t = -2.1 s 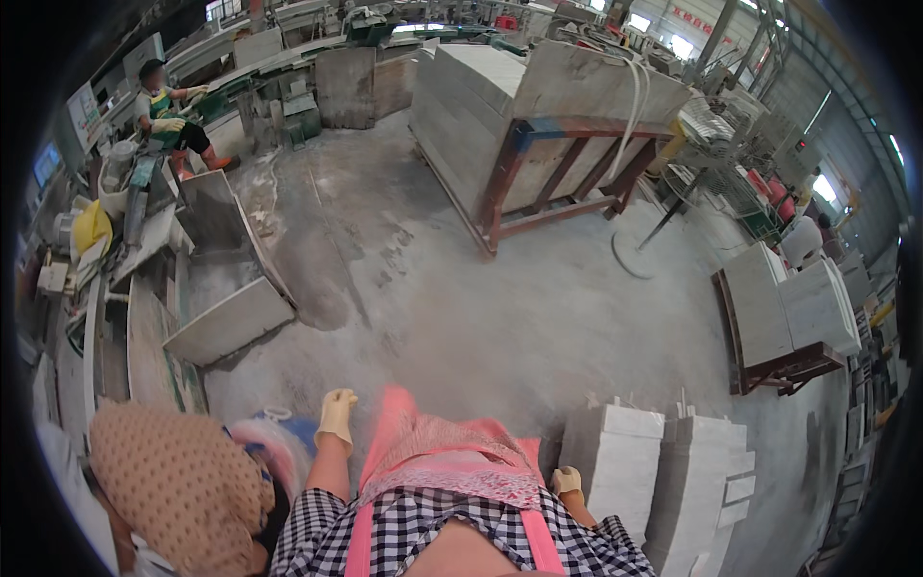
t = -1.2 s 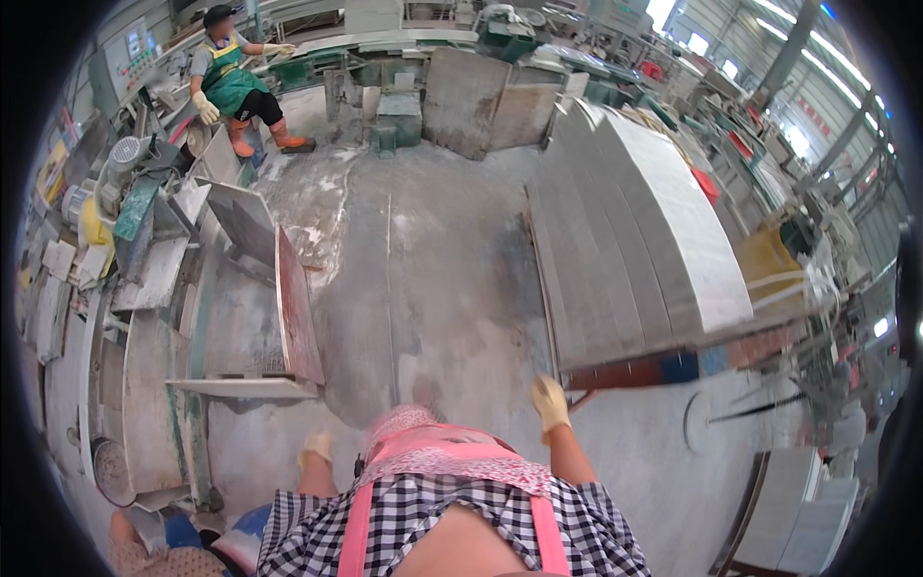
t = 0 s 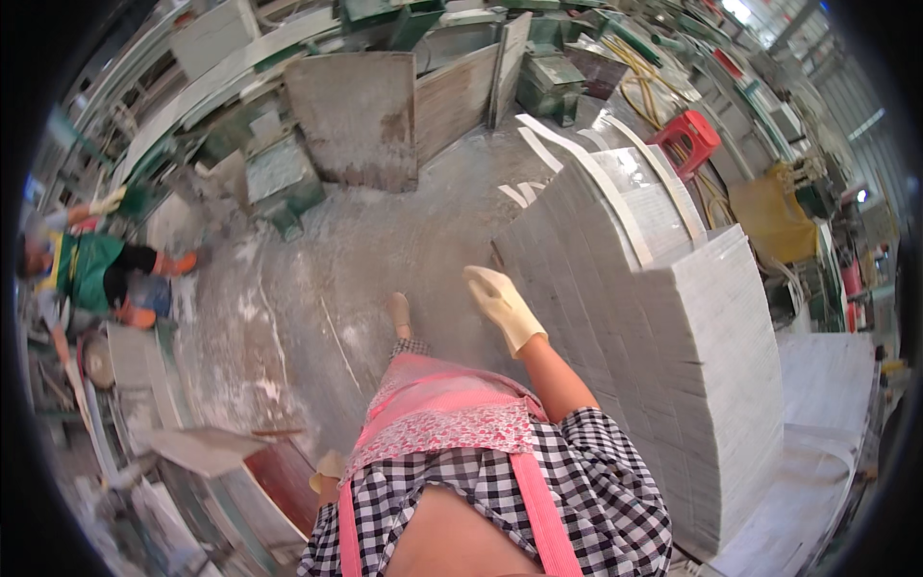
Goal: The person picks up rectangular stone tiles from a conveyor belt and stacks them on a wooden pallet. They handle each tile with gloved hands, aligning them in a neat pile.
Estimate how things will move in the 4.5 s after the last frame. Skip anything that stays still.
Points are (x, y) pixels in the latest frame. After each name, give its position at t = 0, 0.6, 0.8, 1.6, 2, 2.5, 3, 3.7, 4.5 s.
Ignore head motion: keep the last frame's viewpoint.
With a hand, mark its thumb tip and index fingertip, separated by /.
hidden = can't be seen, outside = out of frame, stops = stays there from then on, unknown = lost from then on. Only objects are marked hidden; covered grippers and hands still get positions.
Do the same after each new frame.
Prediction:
left hand: (343, 456)/(341, 455) (389, 143)/(392, 150) (434, 123)/(437, 130) (580, 138)/(576, 143) (591, 135)/(586, 141) (590, 93)/(586, 98) (539, 76)/(537, 82) (534, 90)/(533, 98) (552, 97)/(546, 97)
right hand: (472, 282)/(469, 269) (598, 136)/(610, 121) (636, 126)/(653, 115) (640, 175)/(664, 172) (635, 152)/(662, 162) (631, 169)/(634, 175) (650, 163)/(646, 171) (649, 84)/(648, 90) (609, 32)/(605, 34)

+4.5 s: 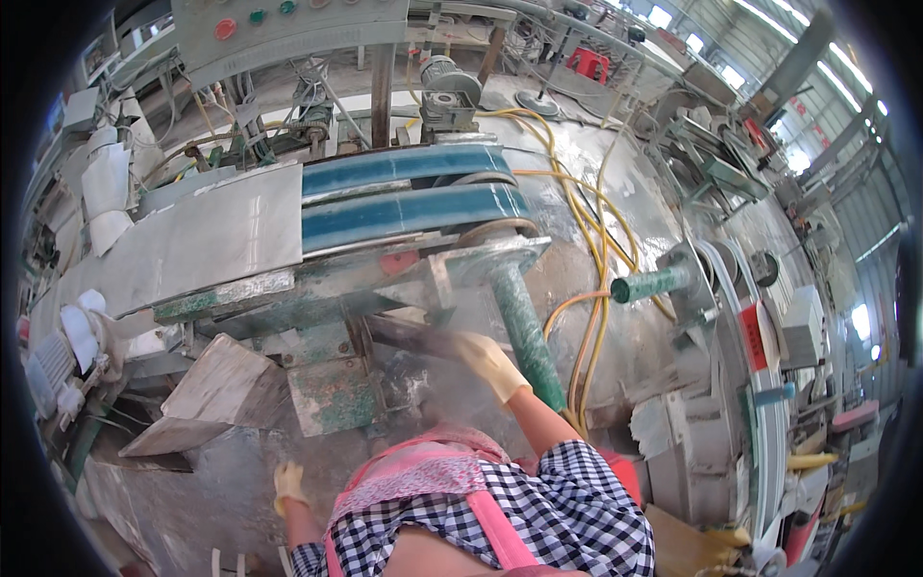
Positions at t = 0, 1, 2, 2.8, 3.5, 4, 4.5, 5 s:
rectangular grey stone tile: (268, 219) (268, 219) (268, 219) (306, 217) (308, 205) (323, 192) (319, 183) (331, 182)
left hand: (296, 468)/(294, 461) (350, 532)/(353, 530) (309, 460)/(313, 463) (313, 499)/(320, 501) (317, 503)/(325, 502) (246, 259)/(251, 264) (308, 221)/(270, 207) (287, 213)/(278, 211)
right hand: (460, 347)/(459, 341) (409, 261)/(408, 223) (303, 209)/(306, 192) (328, 184)/(340, 181) (327, 201)/(324, 196) (344, 207)/(345, 187) (347, 204)/(345, 189) (355, 203)/(354, 192)

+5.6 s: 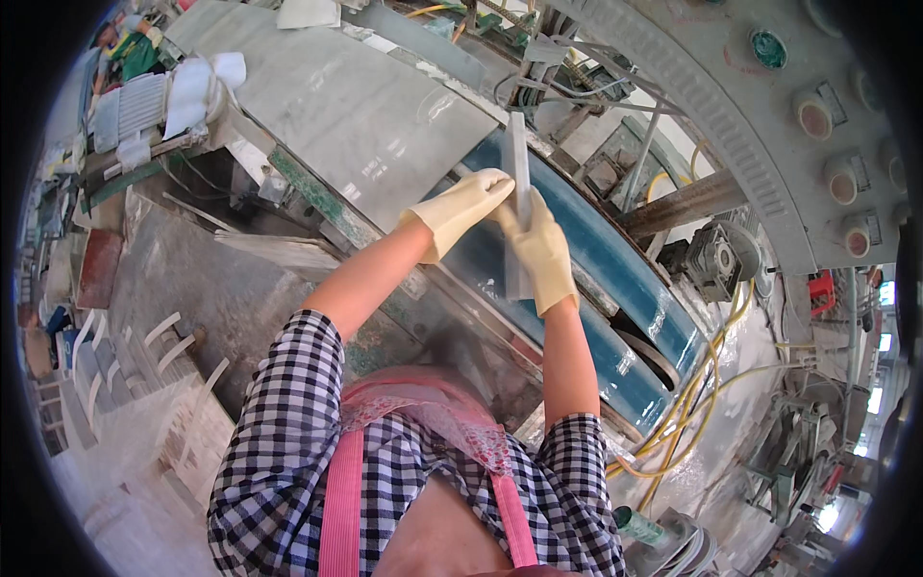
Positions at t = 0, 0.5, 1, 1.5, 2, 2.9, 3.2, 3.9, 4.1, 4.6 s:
rectangular grey stone tile: (430, 162) (424, 152) (489, 203) hidden hidden hidden hidden hidden hidden hidden
rectangular grey stone tile: hidden hidden hidden hidden hidden (376, 115) (376, 115) (368, 101) (407, 134) (521, 208)
left hand: (506, 186)/(507, 185) (452, 171)/(441, 130) (482, 172)/(479, 176) (430, 152)/(406, 106) (428, 127)/(429, 115) (408, 131)/(399, 121) (397, 134)/(376, 101) (379, 109)/(381, 104) (401, 117)/(406, 115) (521, 200)/(525, 200)
right hand: (514, 212)/(535, 188) (517, 220)/(542, 190) (520, 202)/(544, 189) (522, 211)/(547, 194) (531, 214)/(553, 197) (541, 215)/(570, 199) (537, 223)/(565, 208) (531, 224)/(560, 212) (535, 221)/(562, 212) (523, 218)/(565, 212)

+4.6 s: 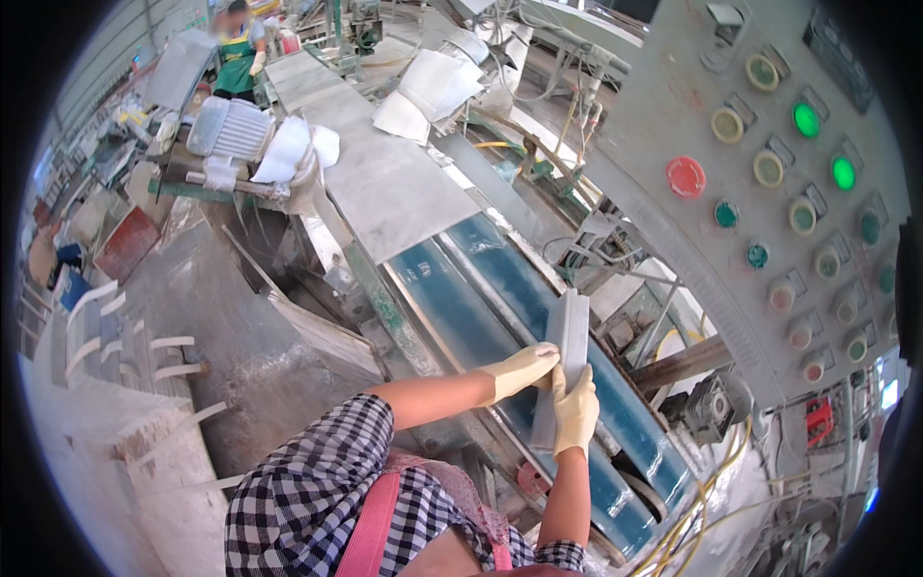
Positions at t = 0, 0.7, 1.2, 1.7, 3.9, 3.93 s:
rectangular grey stone tile: (568, 358) (557, 374) (513, 397) (517, 404) (347, 449) (330, 453)
left hand: (556, 355)/(558, 354) (478, 345)/(485, 346) (495, 344)/(500, 331) (488, 346)/(493, 338) (299, 471)/(303, 448) (283, 477)/(287, 456)
right hand: (555, 370)/(590, 368) (552, 388)/(592, 355) (534, 442)/(551, 382) (558, 457)/(594, 426) (413, 452)/(422, 442) (389, 456)/(399, 445)

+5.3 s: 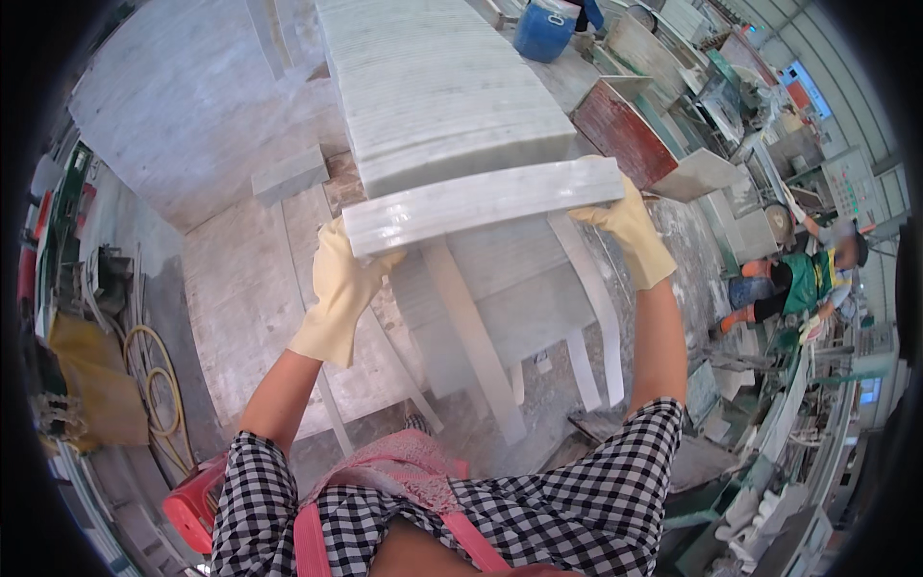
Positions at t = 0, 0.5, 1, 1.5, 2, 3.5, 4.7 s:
left hand: (399, 249)/(382, 216) (406, 244)/(367, 187) (400, 228)/(363, 135) (360, 191)/(349, 150) (362, 167)/(388, 164) (357, 239)/(359, 222) (265, 439)/(267, 438)
right hand: (568, 210)/(578, 166) (553, 202)/(574, 133) (555, 192)/(562, 123) (560, 173)/(571, 122) (575, 182)/(586, 162) (576, 193)/(578, 184) (459, 507)/(462, 497)

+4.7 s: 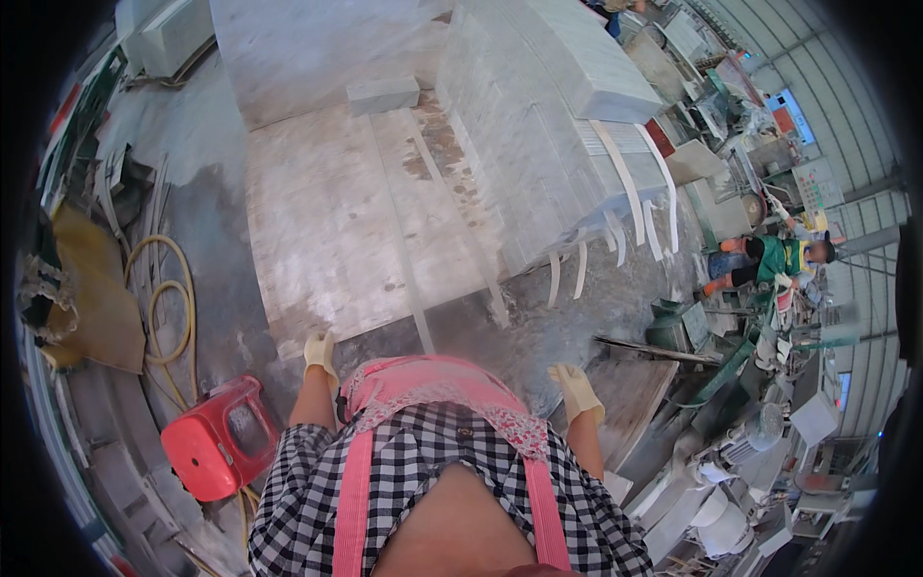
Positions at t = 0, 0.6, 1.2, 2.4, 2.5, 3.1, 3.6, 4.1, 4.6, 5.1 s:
left hand: (330, 332)/(327, 335) (359, 316)/(355, 317) (365, 329)/(358, 329) (382, 334)/(373, 333) (380, 334)/(371, 332) (382, 327)/(374, 324) (385, 330)/(376, 325) stops
right hand: (558, 367)/(553, 365) (545, 432)/(535, 431) (550, 431)/(542, 430) (552, 443)/(545, 441) (558, 444)/(549, 443) (540, 443)/(529, 441) stops

